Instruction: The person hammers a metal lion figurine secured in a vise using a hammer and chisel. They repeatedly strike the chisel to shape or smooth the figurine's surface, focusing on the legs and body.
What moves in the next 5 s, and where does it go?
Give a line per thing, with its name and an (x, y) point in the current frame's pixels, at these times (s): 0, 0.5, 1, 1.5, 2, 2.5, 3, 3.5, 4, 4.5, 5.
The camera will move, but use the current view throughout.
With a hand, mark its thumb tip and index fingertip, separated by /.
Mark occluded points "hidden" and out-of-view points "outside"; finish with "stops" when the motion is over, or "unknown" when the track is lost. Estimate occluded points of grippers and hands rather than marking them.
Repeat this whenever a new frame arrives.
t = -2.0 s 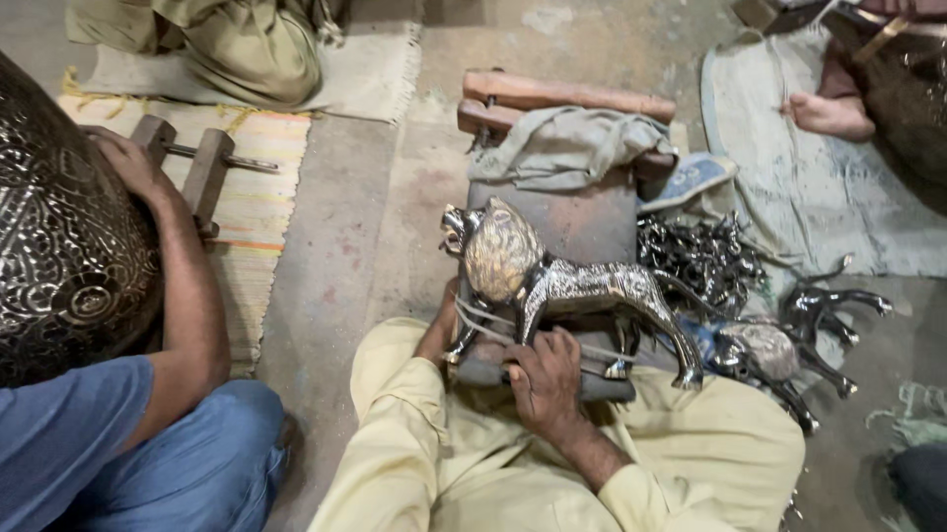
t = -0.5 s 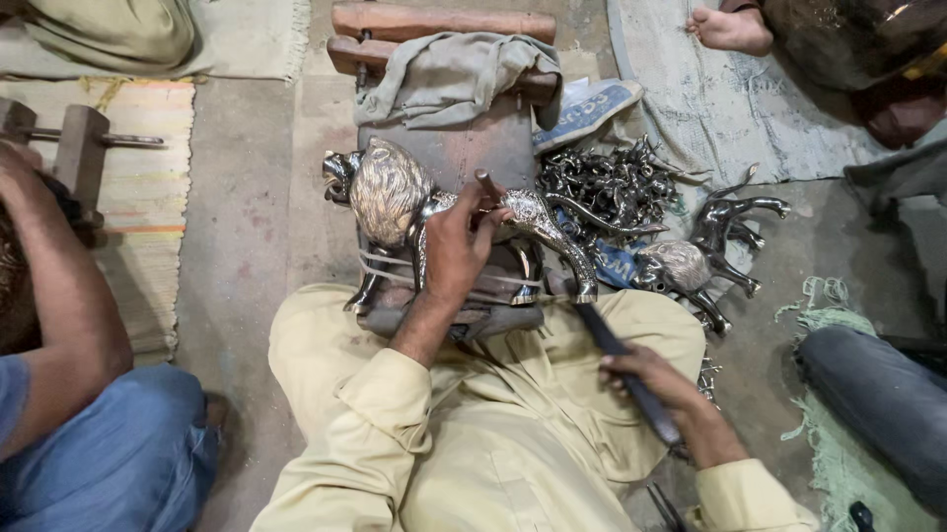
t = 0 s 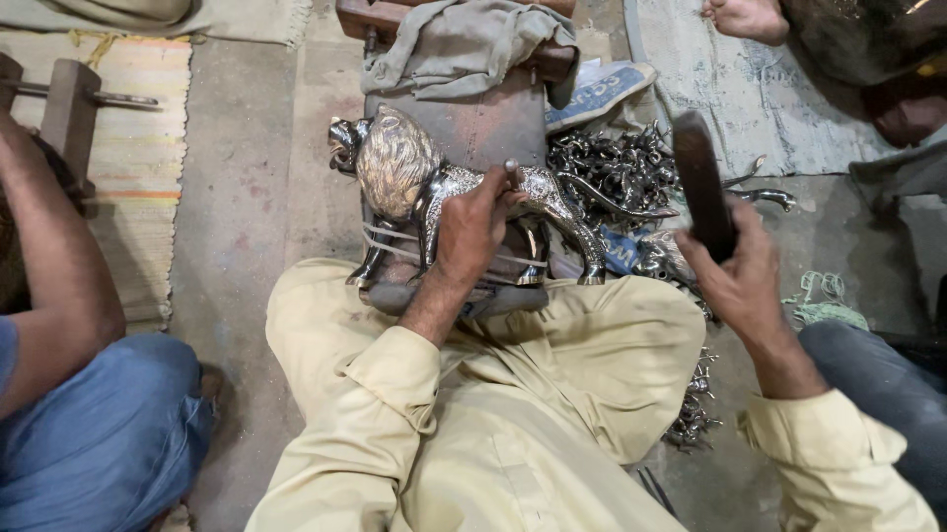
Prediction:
dark wooden bar mallet: (707, 199) (662, 146) (692, 152) (688, 154) (668, 157) (680, 177) (668, 169) (667, 193) (656, 190) (652, 191) (646, 195)
left hand: (517, 193)/(515, 175) (508, 193)/(511, 174) (510, 192)/(511, 173) (506, 191)/(508, 175) (504, 194)/(507, 180) (495, 194)/(503, 179) (504, 196)/(512, 178) (501, 200)/(508, 181) (496, 202)/(511, 177) stops
right hand: (682, 234)/(701, 208) (664, 148)/(640, 114) (668, 153)/(643, 114) (677, 168)/(666, 119) (670, 184)/(662, 130) (671, 190)/(663, 143) (674, 197)/(667, 143) (667, 204)/(664, 157) (662, 210)/(667, 164) (656, 215)/(669, 173) (650, 219)/(666, 181)

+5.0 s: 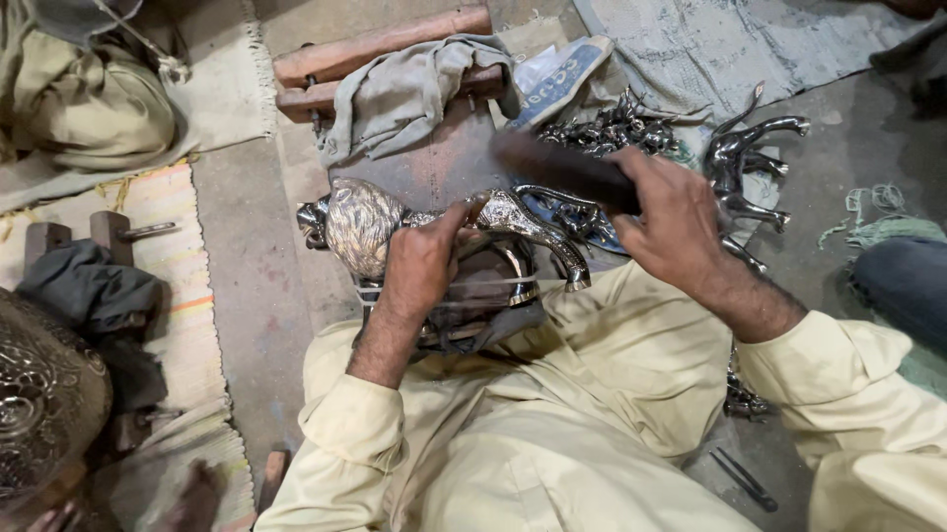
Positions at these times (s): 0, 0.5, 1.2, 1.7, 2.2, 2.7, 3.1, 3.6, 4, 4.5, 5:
dark wooden bar mallet: (599, 180) (596, 181) (617, 200) (614, 200) (611, 199) (604, 196) (610, 200) (611, 198) (591, 173) (588, 176) (578, 178)
small metal chisel: (475, 208) (469, 210) (474, 212) (471, 217) (469, 218) (468, 219) (465, 222) (464, 223) (460, 228) stops
left hand: (457, 227)/(467, 203) (450, 227)/(467, 203) (452, 239)/(473, 207) (447, 243)/(466, 213) (452, 241)/(469, 213) (448, 237)/(464, 215) (453, 244)/(466, 216) (449, 242)/(462, 216) (449, 244)/(460, 217) (447, 245)/(458, 222) (439, 253)/(453, 219)
right hand: (613, 201)/(614, 161) (613, 206)/(611, 166) (626, 221)/(613, 180) (619, 216)/(609, 180) (618, 215)/(606, 178) (619, 216)/(607, 175) (617, 215)/(603, 177) (617, 213)/(600, 177) (599, 202)/(600, 165) (605, 206)/(596, 168) (589, 203)/(593, 166)

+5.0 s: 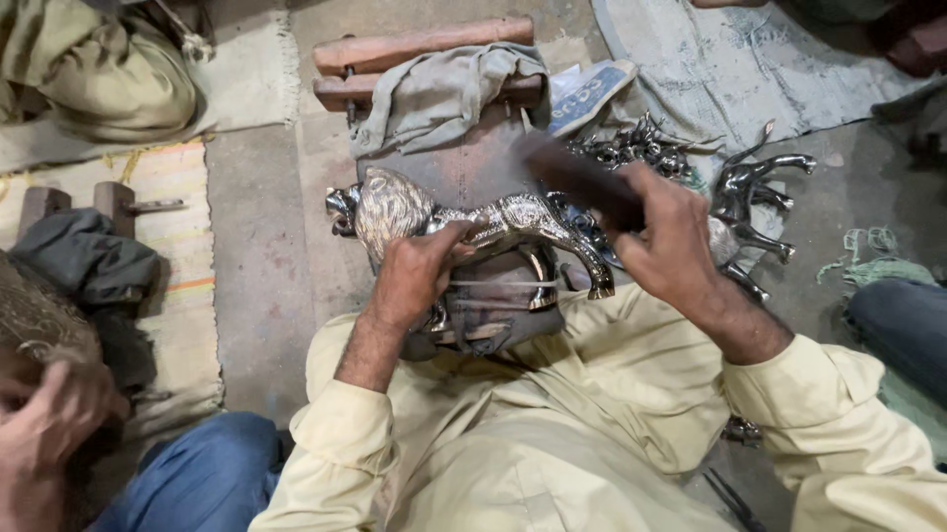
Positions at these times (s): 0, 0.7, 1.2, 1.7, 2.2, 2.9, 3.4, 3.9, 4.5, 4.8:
dark wooden bar mallet: (604, 192) (597, 194) (611, 209) (613, 212) (607, 209) (674, 170) (694, 171) (699, 178) (676, 188) (651, 187)
small metal chisel: (475, 232) (472, 232) (473, 225) (473, 227) (484, 193) (501, 211) (507, 210) (513, 209) (510, 204) (501, 193)
left hand: (456, 251)/(475, 219) (459, 247)/(465, 224) (464, 247)/(465, 224) (463, 245)/(466, 226) (500, 212)/(495, 193) (522, 219)/(515, 191) (512, 220)/(514, 192) (504, 220)/(517, 201) (500, 213)/(506, 194) (507, 215)/(497, 190)
right hand: (611, 217)/(620, 181) (625, 220)/(606, 184) (623, 222)/(609, 184) (620, 231)/(607, 185) (602, 248)/(612, 207) (659, 173)/(640, 150) (667, 167)/(657, 150) (667, 174)/(660, 157) (670, 205)/(661, 166) (630, 232)/(648, 190)

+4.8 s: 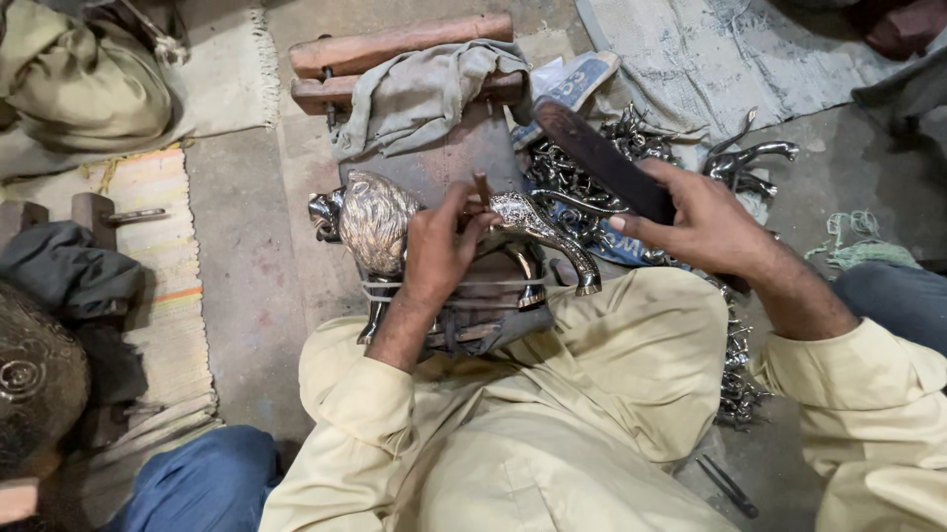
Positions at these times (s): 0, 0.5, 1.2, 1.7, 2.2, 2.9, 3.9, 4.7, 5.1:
dark wooden bar mallet: (629, 180) (626, 182) (629, 165) (624, 174) (621, 178) (613, 188) (618, 176) (615, 175) (599, 192)
small metal chisel: (482, 192) (495, 203) (494, 205) (496, 208) (497, 209) (495, 210) (491, 210) (485, 210) (481, 212)
left hand: (490, 214)/(479, 189) (491, 223)/(491, 200) (488, 224)/(493, 197) (489, 232)/(490, 204) (486, 236)/(488, 207) (470, 233)/(485, 206) (470, 239)/(483, 205) (467, 237)/(477, 203) (471, 236)/(472, 204)
right hand: (610, 226)/(627, 183) (639, 197)/(617, 153) (633, 198)/(638, 157) (625, 208)/(633, 171) (621, 214)/(630, 183) (621, 217)/(633, 186) (618, 208)/(629, 179) (617, 217)/(613, 178) (610, 212)/(612, 178)

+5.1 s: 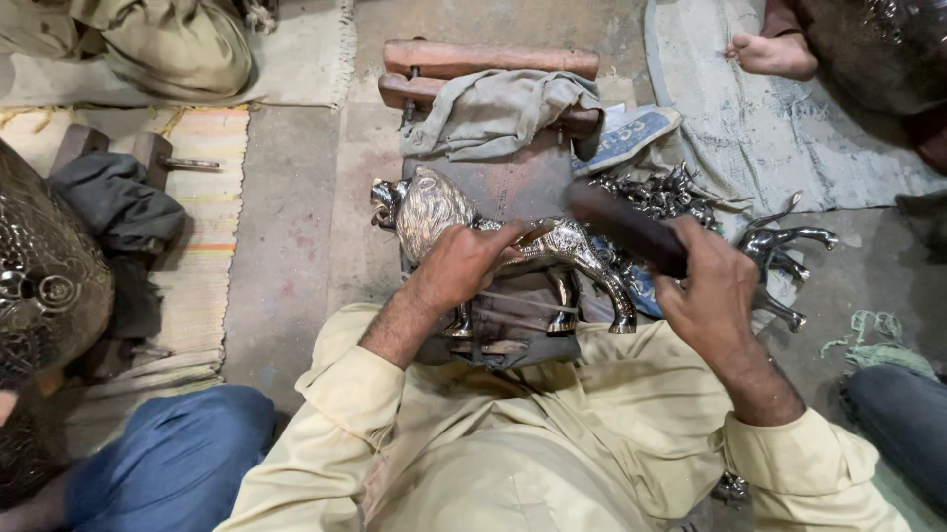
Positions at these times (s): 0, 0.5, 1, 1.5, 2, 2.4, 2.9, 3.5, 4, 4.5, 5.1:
dark wooden bar mallet: (651, 241) (650, 240) (650, 241) (652, 242) (665, 238) (630, 267) (627, 213) (626, 194) (611, 193) (590, 184) (624, 199)
small metal chisel: (531, 235) (531, 237) (523, 244) (523, 243) (517, 242) (437, 215) (480, 238) (471, 246) (477, 241) (475, 245) (470, 256)
left hand: (516, 255)/(526, 225) (510, 260)/(524, 227) (506, 262)/(518, 233) (501, 263)/(515, 234) (496, 264)/(519, 229) (464, 244)/(447, 228) (487, 256)/(479, 233) (484, 256)/(471, 234) (486, 258)/(470, 235) (485, 261)/(468, 243) (477, 263)/(464, 241)
right hand: (657, 262)/(667, 231) (655, 261)/(666, 231) (653, 262)/(664, 232) (651, 269)/(664, 240) (645, 268)/(660, 243) (616, 301)/(627, 264) (615, 246)/(622, 204) (614, 209)/(590, 169) (609, 208)/(588, 168) (615, 210)/(592, 173) (614, 205)/(593, 178)

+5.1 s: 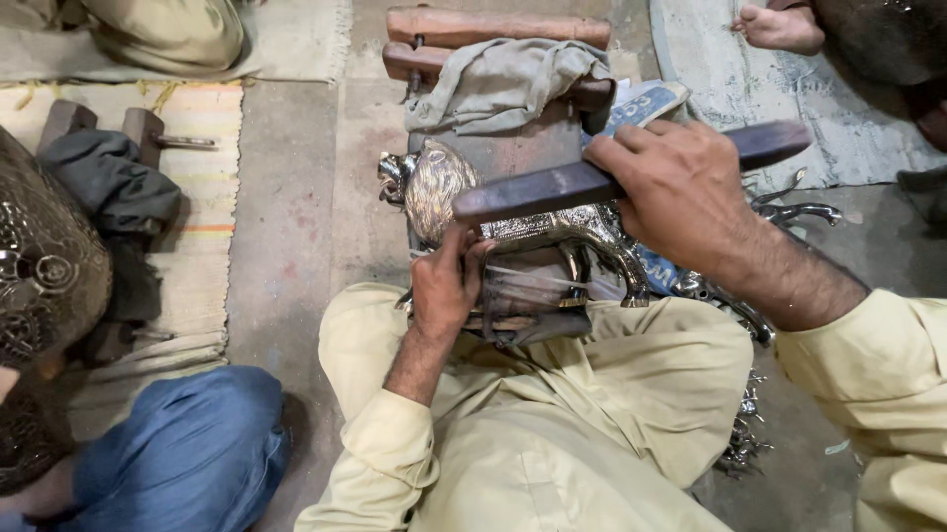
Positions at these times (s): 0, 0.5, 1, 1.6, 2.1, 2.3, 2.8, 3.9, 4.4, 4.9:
dark wooden bar mallet: (633, 173) (606, 171) (633, 184) (590, 175) (617, 181) (597, 166) (607, 187) (596, 189) (611, 196) (623, 207)
small metal chisel: (472, 233) (474, 230) (473, 237) (476, 238) (479, 238) (473, 238) (472, 242) (481, 255) (469, 253) (477, 260)
left hand: (479, 240)/(467, 218) (479, 245)/(467, 219) (480, 252)/(468, 223) (480, 255)/(468, 234) (483, 260)/(472, 242) (476, 262)/(469, 234) (473, 265)/(467, 241) (473, 276)/(476, 248) (476, 274)/(468, 249) (477, 277)/(467, 249)
right hand: (622, 179)/(602, 151) (620, 191)/(603, 154) (622, 193)/(600, 157) (620, 199)/(604, 169) (621, 195)/(600, 165) (627, 202)/(612, 163) (621, 209)/(601, 178) (615, 210)/(609, 177) (626, 214)/(609, 175) (615, 217)/(598, 180)

